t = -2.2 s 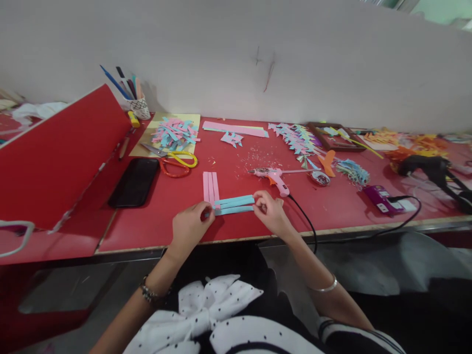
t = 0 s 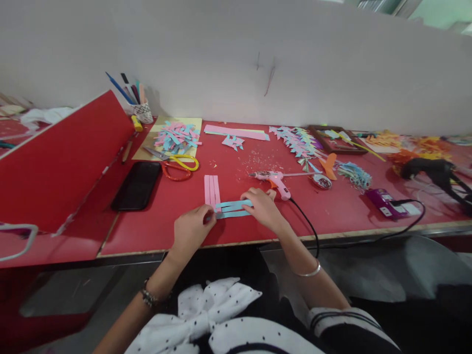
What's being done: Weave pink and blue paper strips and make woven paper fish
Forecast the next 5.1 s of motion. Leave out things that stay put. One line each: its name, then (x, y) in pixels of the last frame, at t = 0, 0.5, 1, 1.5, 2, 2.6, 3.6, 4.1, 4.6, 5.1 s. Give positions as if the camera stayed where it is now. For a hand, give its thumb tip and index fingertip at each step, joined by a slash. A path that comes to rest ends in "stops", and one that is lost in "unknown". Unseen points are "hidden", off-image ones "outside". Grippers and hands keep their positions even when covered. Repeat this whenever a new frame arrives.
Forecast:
left hand: (210, 214)/(210, 215) (214, 211)/(211, 210) (212, 213)/(209, 212) (215, 220)/(215, 212) (216, 218)/(216, 214) (214, 219)/(217, 214) (218, 210)/(213, 209) (209, 218)/(207, 203) (210, 217)/(208, 206) (214, 214)/(218, 210)
right hand: (244, 204)/(241, 203) (251, 197)/(245, 199) (248, 201)/(242, 201) (242, 213)/(240, 210) (268, 201)/(264, 207) (245, 202)/(242, 205) (232, 201)/(230, 204) (220, 216)/(221, 199) (221, 217)/(218, 208) (229, 207)/(225, 204)

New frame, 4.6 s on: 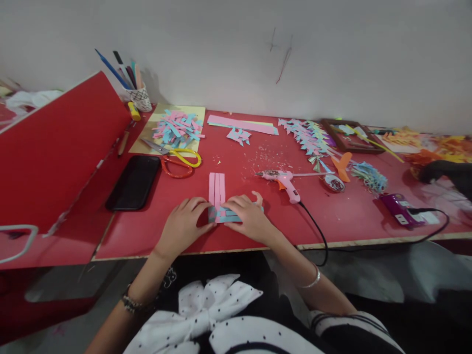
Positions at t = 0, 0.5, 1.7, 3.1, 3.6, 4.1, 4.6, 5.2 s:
pink hot glue gun: (284, 179) (284, 179) (284, 179) (254, 195) (255, 195) (263, 195) (275, 194) (290, 192)
left hand: (213, 220)/(210, 207) (216, 216)/(221, 212) (215, 202)/(210, 211) (209, 200)/(214, 207) stops
right hand: (224, 220)/(221, 210) (233, 209)/(228, 205) (283, 189)/(287, 183) (255, 211)/(260, 196) (259, 210)/(260, 197) (269, 208)/(269, 197) (281, 208)/(279, 197) (294, 207)/(294, 196)

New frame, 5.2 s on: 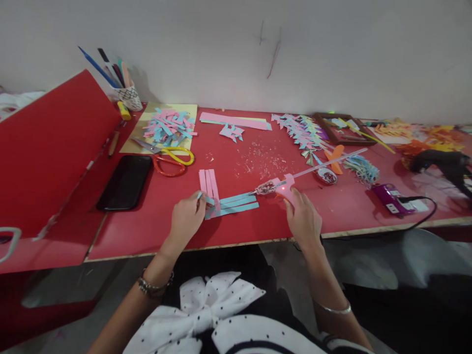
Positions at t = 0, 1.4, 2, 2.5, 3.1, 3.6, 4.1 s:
pink hot glue gun: (282, 186) (285, 184) (279, 171) stops
left hand: (203, 196)/(207, 203) (203, 196)/(206, 203) (204, 197)/(206, 203) (213, 208)/(210, 205) (210, 205)/(208, 204) stops
right hand: (287, 200)/(287, 190) (289, 200)/(290, 188) (276, 179)/(281, 172) (215, 192)/(215, 186) (250, 191)/(246, 192) (255, 190)/(249, 189) (225, 220)/(226, 204)

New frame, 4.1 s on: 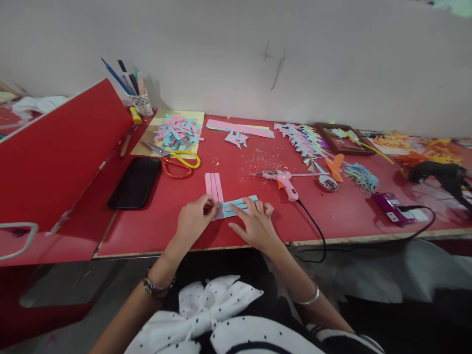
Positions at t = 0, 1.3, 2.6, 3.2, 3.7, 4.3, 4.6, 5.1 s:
woven pink and blue paper strips: (226, 206) (226, 207) (216, 205) (218, 196) (221, 191) stops
pink hot glue gun: (283, 179) (283, 179) (284, 179) (283, 177) (292, 171) stops
left hand: (215, 207)/(214, 207) (216, 205)/(213, 207) (197, 212)/(197, 195) (201, 195)/(204, 187) (221, 173)/(227, 172) (232, 168)/(236, 169) (236, 168)/(236, 170) (233, 163)/(235, 164)
right hand: (229, 222)/(230, 206) (251, 213)/(253, 199) (285, 194)/(292, 182) (287, 188)/(284, 183) (293, 184)/(294, 176) stops

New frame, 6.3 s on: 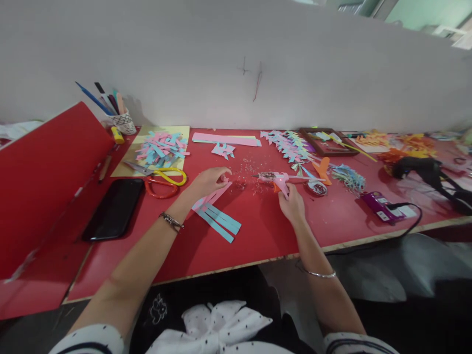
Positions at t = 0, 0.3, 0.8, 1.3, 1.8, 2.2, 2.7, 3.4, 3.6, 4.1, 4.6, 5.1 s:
pink hot glue gun: (280, 180) (280, 180) (280, 180) (280, 181) (262, 171) (230, 178) (232, 179) (239, 175) (240, 174) (234, 178) (225, 183) (224, 183)
left hand: (225, 182)/(230, 177) (222, 183)/(231, 179) (225, 181)/(230, 176) (214, 183)/(223, 177) (183, 206)/(191, 204) (179, 220)/(190, 213) (187, 218)/(187, 210) (213, 198)/(209, 193) (215, 196)/(210, 198) (194, 213)/(195, 213) stops
right hand: (281, 193)/(281, 185) (281, 193)/(281, 185) (281, 193)/(281, 185) (280, 193)/(281, 185) (256, 187)/(267, 175) (232, 192)/(236, 179) (233, 192)/(237, 183) (237, 187)/(242, 185) (237, 186)/(242, 183) (235, 190)/(239, 182) (231, 197)/(230, 183) (233, 194)/(229, 183)

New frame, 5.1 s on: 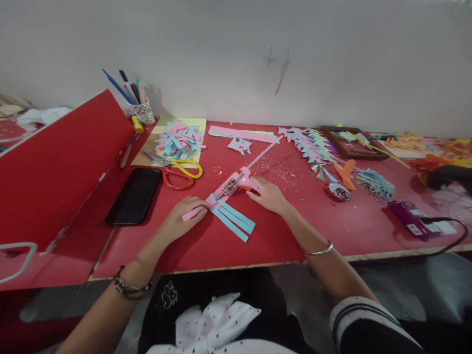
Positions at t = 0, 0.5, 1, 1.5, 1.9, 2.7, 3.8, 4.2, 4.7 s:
pink hot glue gun: (241, 180) (246, 178) (254, 173) (259, 170) (263, 169) (269, 167) (289, 171) stops
left hand: (207, 210)/(211, 211) (207, 210)/(211, 211) (207, 210)/(210, 211) (207, 209)/(211, 211) (208, 209)/(211, 211) (209, 211)/(211, 211) (215, 201)/(217, 182) (217, 205)/(218, 194) (215, 204)/(217, 198)
right hand: (248, 192)/(245, 180) (253, 189)/(249, 178) (261, 183)/(257, 173) (266, 180)/(263, 171) (269, 178)/(266, 170) (272, 177)/(270, 170) (223, 183)/(221, 183) (234, 178)/(238, 180) (237, 177)/(237, 178)

